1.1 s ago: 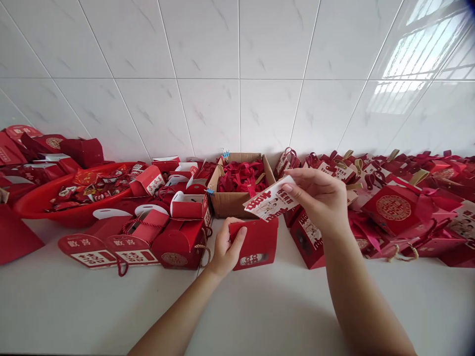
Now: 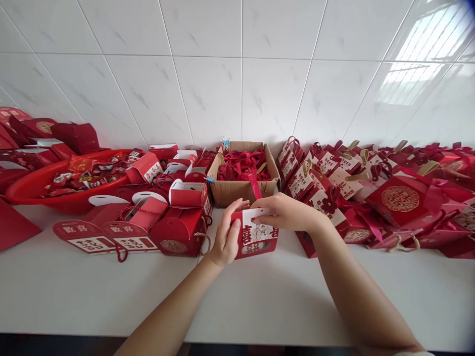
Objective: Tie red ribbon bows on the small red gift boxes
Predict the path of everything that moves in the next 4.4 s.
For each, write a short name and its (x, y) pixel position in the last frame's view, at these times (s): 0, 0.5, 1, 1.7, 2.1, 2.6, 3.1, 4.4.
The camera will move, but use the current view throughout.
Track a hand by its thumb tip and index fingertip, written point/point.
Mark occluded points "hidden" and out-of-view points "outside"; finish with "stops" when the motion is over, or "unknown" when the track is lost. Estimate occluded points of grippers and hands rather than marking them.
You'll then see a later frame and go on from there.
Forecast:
small red gift box with window: (254, 240) (256, 240) (257, 240) (256, 237) (257, 236) (260, 238) (266, 241) (267, 236)
left hand: (237, 222)/(241, 201) (237, 221)/(241, 200) (237, 221)/(242, 201) (247, 217)/(247, 211) (247, 217)/(246, 215) (251, 219)/(251, 216) (268, 152)/(266, 154) (269, 162)/(266, 157)
right hand: (260, 220)/(253, 219) (255, 220)/(238, 212) (255, 220)/(245, 219) (254, 218)/(263, 224) (260, 221)/(265, 216) (263, 228)/(271, 224) (270, 233)/(280, 233) (270, 233)/(275, 230)

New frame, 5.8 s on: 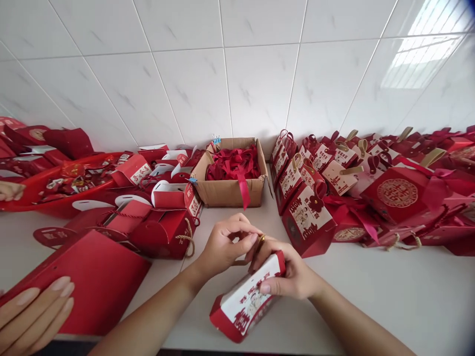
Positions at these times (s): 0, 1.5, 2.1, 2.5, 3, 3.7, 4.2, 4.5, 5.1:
small red gift box with window: (246, 302) (250, 318) (254, 316) (258, 312) (264, 308) (261, 306) (260, 304) (260, 303) (258, 295)
white printed wedding card: (249, 296) (255, 312) (256, 309) (259, 305) (268, 297) (268, 292) (265, 289) (265, 288) (258, 279)
tan strap handle with gold stud: (248, 258) (233, 282) (234, 282) (236, 283) (243, 281) (255, 256) (256, 241) (257, 238) (256, 230)
left hand: (256, 236)/(263, 239) (255, 261)/(249, 257) (257, 254)/(250, 255) (258, 254)/(251, 253) (259, 246)/(253, 249) (253, 236)/(249, 239) (247, 227)/(242, 232) (250, 227)/(242, 224) (250, 227)/(241, 225)
right hand: (260, 290)/(262, 276) (264, 309)/(256, 283) (265, 304)/(258, 280) (268, 304)/(255, 267) (274, 290)/(256, 253) (273, 277)/(255, 225) (269, 273)/(252, 229) (269, 271)/(253, 227) (261, 265)/(253, 225)

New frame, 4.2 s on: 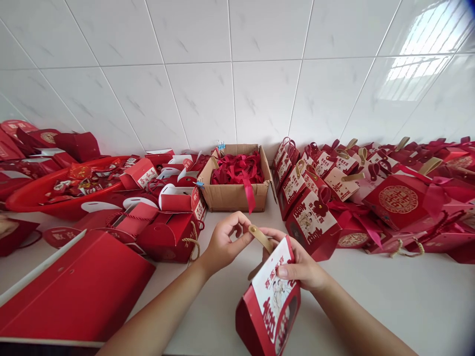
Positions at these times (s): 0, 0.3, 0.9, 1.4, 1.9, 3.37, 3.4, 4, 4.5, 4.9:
small red gift box with window: (269, 306) (269, 304) (267, 297) (263, 299) (266, 267) (266, 250) (267, 250) (267, 240) stops
white printed wedding card: (274, 291) (273, 289) (266, 281) (262, 283) (266, 251) (269, 240) (269, 240) (265, 235) stops
tan strap handle with gold stud: (263, 243) (264, 240) (263, 233) (262, 237) (234, 208) (250, 245) (251, 247) hidden hidden hidden
left hand: (255, 229)/(249, 234) (258, 229)/(250, 227) (258, 230)/(249, 228) (262, 232)/(257, 228) (227, 202)/(224, 198) (247, 237)/(247, 237) (248, 238)/(249, 239) (254, 248)/(272, 253) (251, 245)/(271, 251) (253, 244)/(271, 246)
right hand: (278, 275)/(259, 231) (278, 273)/(260, 230) (270, 266)/(260, 228) (267, 273)/(256, 236) (269, 242)/(269, 223) (271, 238)/(276, 235) (272, 238)/(277, 235) (273, 248)/(275, 243) stops

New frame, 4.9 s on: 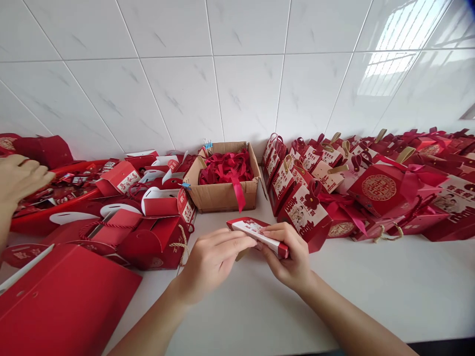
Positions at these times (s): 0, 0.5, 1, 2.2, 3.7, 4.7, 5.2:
small red gift box with window: (258, 236) (258, 236) (258, 237) (262, 245) (266, 250) (269, 246) (268, 246)
white printed wedding card: (255, 231) (254, 231) (255, 232) (264, 245) (268, 246) stops
tan strap handle with gold stud: hidden (244, 250) hidden (254, 257) (250, 226) (252, 238) (257, 234)
left hand: (242, 244)/(261, 245) (239, 241)/(254, 239) (242, 241)/(249, 242) (255, 253)/(253, 249) (234, 224)/(238, 217) (258, 223)/(265, 232) (257, 228)/(272, 227)
right hand: (262, 246)/(264, 240) (262, 244)/(264, 238) (262, 246)/(262, 241) (262, 255)/(270, 255) (268, 241)/(279, 244) stops

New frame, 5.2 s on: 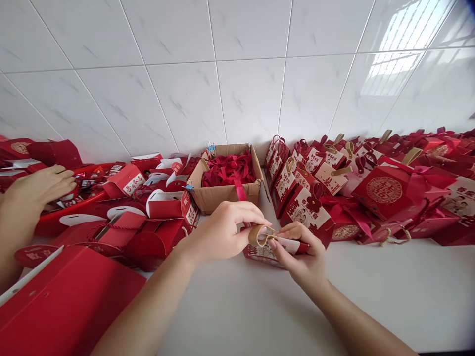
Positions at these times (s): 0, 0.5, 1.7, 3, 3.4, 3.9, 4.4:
tan strap handle with gold stud: (260, 236) (264, 236) (260, 249) (264, 236) (266, 233) (267, 229) (268, 229)
left hand: (260, 230)/(275, 230) (268, 233)/(278, 231) (268, 248)/(271, 242) (269, 237)/(260, 249) (268, 238)/(260, 230) (273, 238)/(270, 242) (272, 239)/(269, 247)
right hand: (272, 243)/(280, 244) (272, 242)/(280, 244) (271, 245)/(276, 246) (270, 248)/(271, 237) stops

